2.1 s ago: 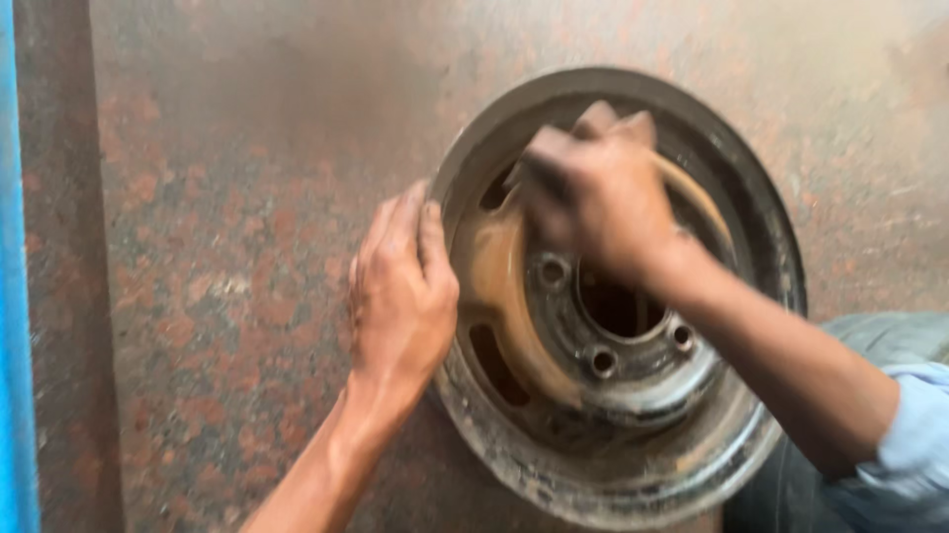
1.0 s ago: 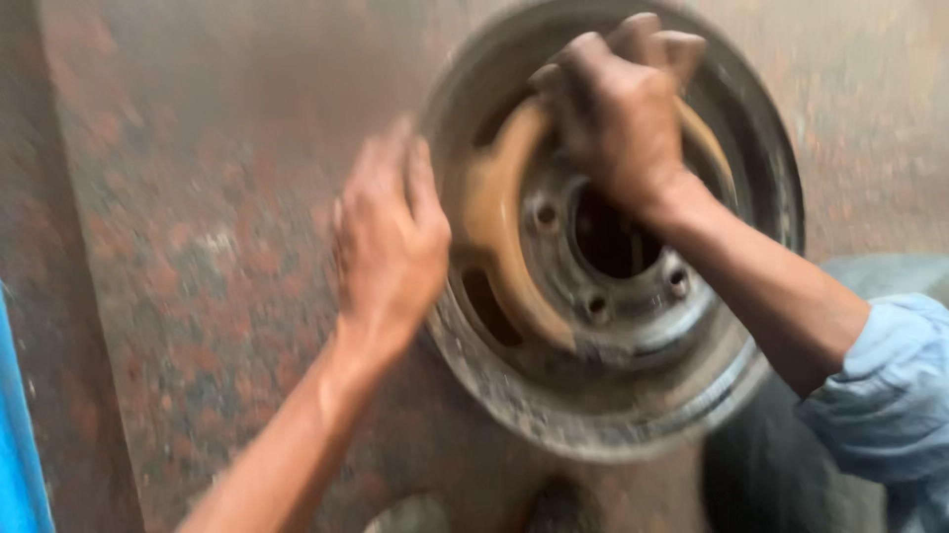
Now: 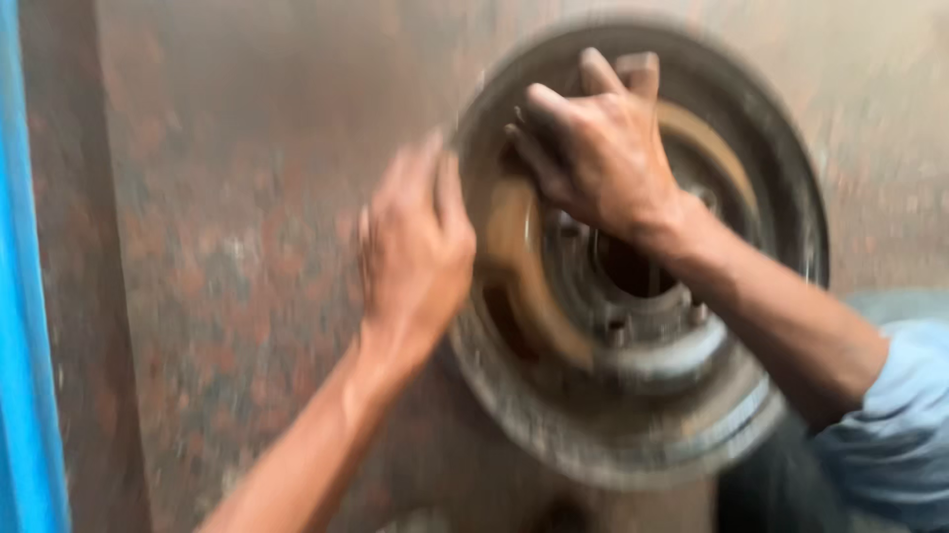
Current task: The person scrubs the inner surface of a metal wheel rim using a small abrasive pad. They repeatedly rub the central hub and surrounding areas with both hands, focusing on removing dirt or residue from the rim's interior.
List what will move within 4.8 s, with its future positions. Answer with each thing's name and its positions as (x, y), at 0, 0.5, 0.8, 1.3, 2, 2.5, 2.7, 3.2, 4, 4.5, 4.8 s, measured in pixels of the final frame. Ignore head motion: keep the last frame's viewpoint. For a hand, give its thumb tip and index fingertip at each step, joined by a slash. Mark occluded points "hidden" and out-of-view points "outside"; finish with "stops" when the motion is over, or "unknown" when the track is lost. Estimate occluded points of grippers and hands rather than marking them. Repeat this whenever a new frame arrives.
small brown abrasive pad: (525, 121) (485, 164) (504, 148) (534, 123) (576, 89) (542, 98) (532, 122) (505, 184) (536, 110) (532, 110) (575, 71)
left hand: (445, 167)/(438, 144) (437, 162)/(430, 137) (440, 159)/(435, 133) (436, 146)/(423, 118) (436, 174)/(426, 149) (434, 160)/(424, 136) (439, 161)/(432, 131) (443, 153)/(429, 121) (442, 168)/(435, 142) stops
right hand: (513, 167)/(506, 148) (505, 204)/(512, 188) (498, 229)/(497, 203) (506, 165)/(500, 142) (543, 123)/(554, 119) (529, 141)/(526, 138) (551, 50)/(563, 60) (520, 172)/(539, 169) (533, 85)/(558, 89) (530, 90)/(554, 92) (544, 100)/(566, 103)

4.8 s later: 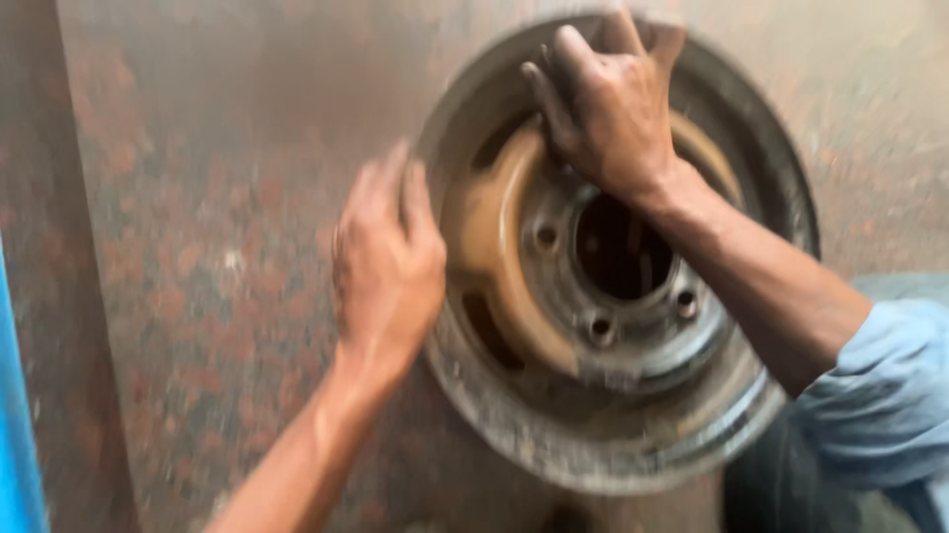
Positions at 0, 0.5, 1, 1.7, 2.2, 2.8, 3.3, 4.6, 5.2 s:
small brown abrasive pad: (549, 65) (541, 61) (552, 49) (661, 75) (513, 253) (507, 133) (492, 213) (514, 123) (515, 117)
left hand: (414, 172)/(403, 146) (418, 169)/(406, 139) (419, 161)/(405, 133) (423, 160)/(411, 125) (459, 197)/(470, 156) (433, 192)/(452, 144) (425, 193)/(450, 139) (428, 194)/(454, 144) (420, 198)/(449, 142)
right hand: (519, 97)/(542, 99) (520, 126)/(525, 119) (522, 95)/(538, 94) (659, 97)/(646, 106) (529, 292)/(526, 234) (526, 168)/(513, 121) (510, 227)/(484, 196) (530, 152)/(519, 109) (537, 147)/(518, 109)

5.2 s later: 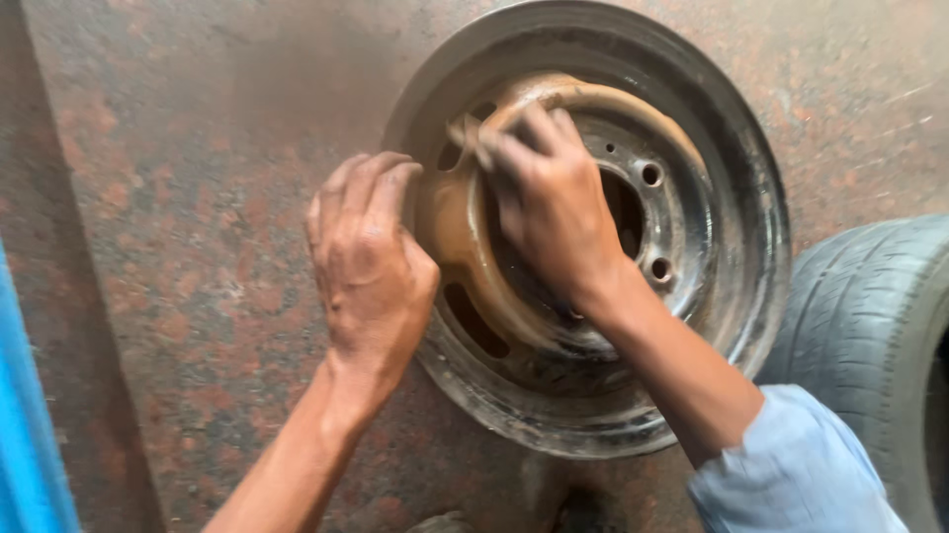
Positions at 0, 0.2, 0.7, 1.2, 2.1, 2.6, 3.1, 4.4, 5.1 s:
small brown abrasive pad: (467, 135) (462, 171) (448, 198) (469, 163) (465, 190) (467, 181) (469, 173) (469, 175) (496, 113)
left hand: (389, 222)/(409, 167) (392, 218)/(407, 167) (391, 216)/(411, 169) (392, 219)/(409, 164) (412, 209)/(418, 157) (482, 225)/(506, 192) (480, 237)/(509, 199) (492, 242)/(519, 188) (487, 175)/(524, 128)
right hand: (493, 161)/(467, 128) (490, 196)/(460, 162) (480, 226)/(453, 193) (494, 188)/(470, 163) (486, 210)/(473, 181) (563, 270)/(531, 203) (596, 172)/(616, 125) (597, 173)/(611, 130) (610, 175)/(617, 136)

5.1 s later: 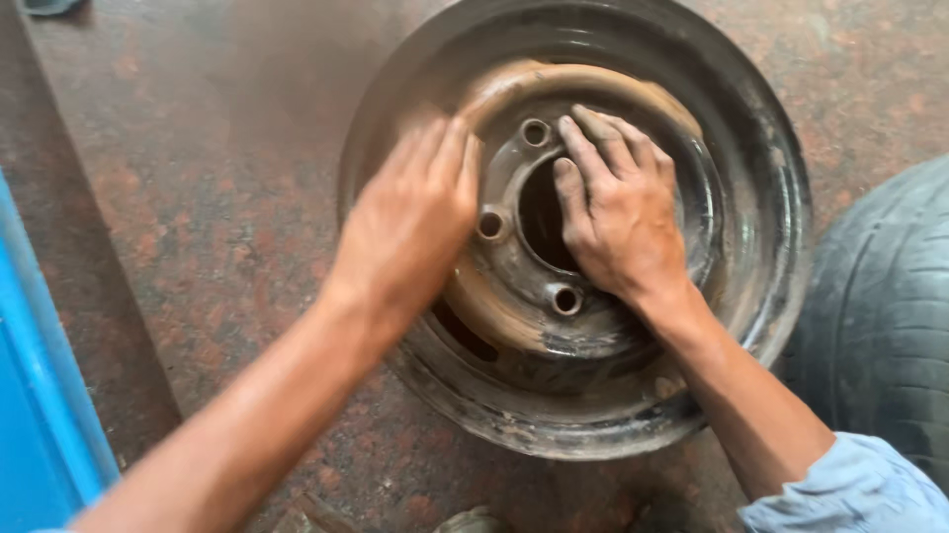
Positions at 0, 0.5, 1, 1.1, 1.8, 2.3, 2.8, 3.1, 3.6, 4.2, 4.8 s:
small brown abrasive pad: (430, 121) (420, 142) (409, 164) (411, 161) (427, 144) (438, 131) (431, 143) (425, 141) (447, 147) (456, 173) (459, 183)
left hand: (433, 185)/(463, 131) (432, 230)/(446, 163) (433, 234)/(454, 178) (433, 194)/(446, 133) (418, 174)/(435, 114) (420, 186)/(432, 117) (429, 167)/(428, 117) (407, 136)/(419, 117) (454, 157)/(429, 158) (432, 172)/(449, 179) (427, 180)/(469, 214)
right hand: (563, 164)/(567, 119) (551, 163)/(563, 114) (550, 156)/(560, 110) (547, 167)/(555, 124) (542, 160)/(552, 110) (537, 174)/(547, 121) (540, 170)/(553, 123) (544, 168)/(555, 120) (543, 166)/(551, 120) (461, 202)/(462, 142) (456, 198)/(461, 191)

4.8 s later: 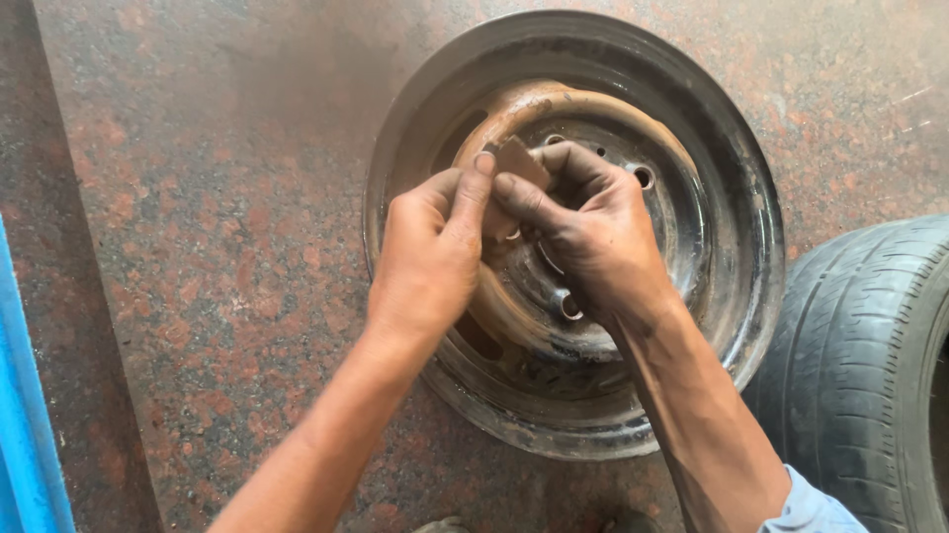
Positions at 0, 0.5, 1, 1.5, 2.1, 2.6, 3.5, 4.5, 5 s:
small brown abrasive pad: (513, 172) (486, 172) (482, 184) (485, 148) (483, 162) (482, 175) (489, 175) (503, 92) (465, 201)
left hand: (489, 163)/(514, 203) (500, 186)/(501, 178) (453, 196)/(471, 172) (458, 168)/(480, 146) (458, 173)/(492, 125) (452, 205)/(472, 151) (456, 200)/(488, 144) (470, 146)/(481, 123) (447, 269)/(480, 205)
right hand: (510, 184)/(510, 181) (521, 179)/(504, 170) (561, 185)/(569, 156) (550, 175)/(561, 150) (550, 174)/(566, 150) (551, 169)/(569, 145) (547, 177)/(567, 153) (561, 159)/(572, 140) (560, 169)/(575, 155)

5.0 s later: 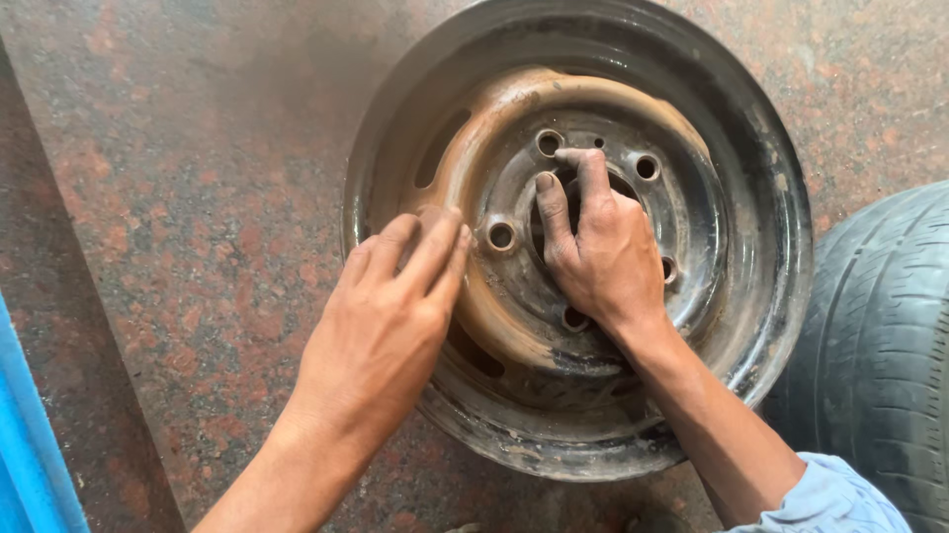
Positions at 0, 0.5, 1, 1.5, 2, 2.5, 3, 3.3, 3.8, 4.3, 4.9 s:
left hand: (421, 296)/(452, 224) (424, 296)/(474, 259) (434, 232)/(481, 190) (390, 229)/(429, 183) (428, 219)/(473, 178) (402, 241)/(450, 196) (436, 226)/(474, 185) (434, 300)/(471, 256) (457, 318)/(493, 272) (454, 313)/(500, 272) (431, 314)/(471, 265)
right hand: (541, 176)/(560, 157) (550, 179)/(564, 161) (563, 176)/(566, 158) (561, 188)/(567, 170) (558, 182)/(563, 173) (562, 184)/(573, 170) (558, 187)/(566, 174) (555, 194)/(561, 176) (559, 186)/(566, 166) (560, 186)/(567, 165) (561, 182)/(563, 189)

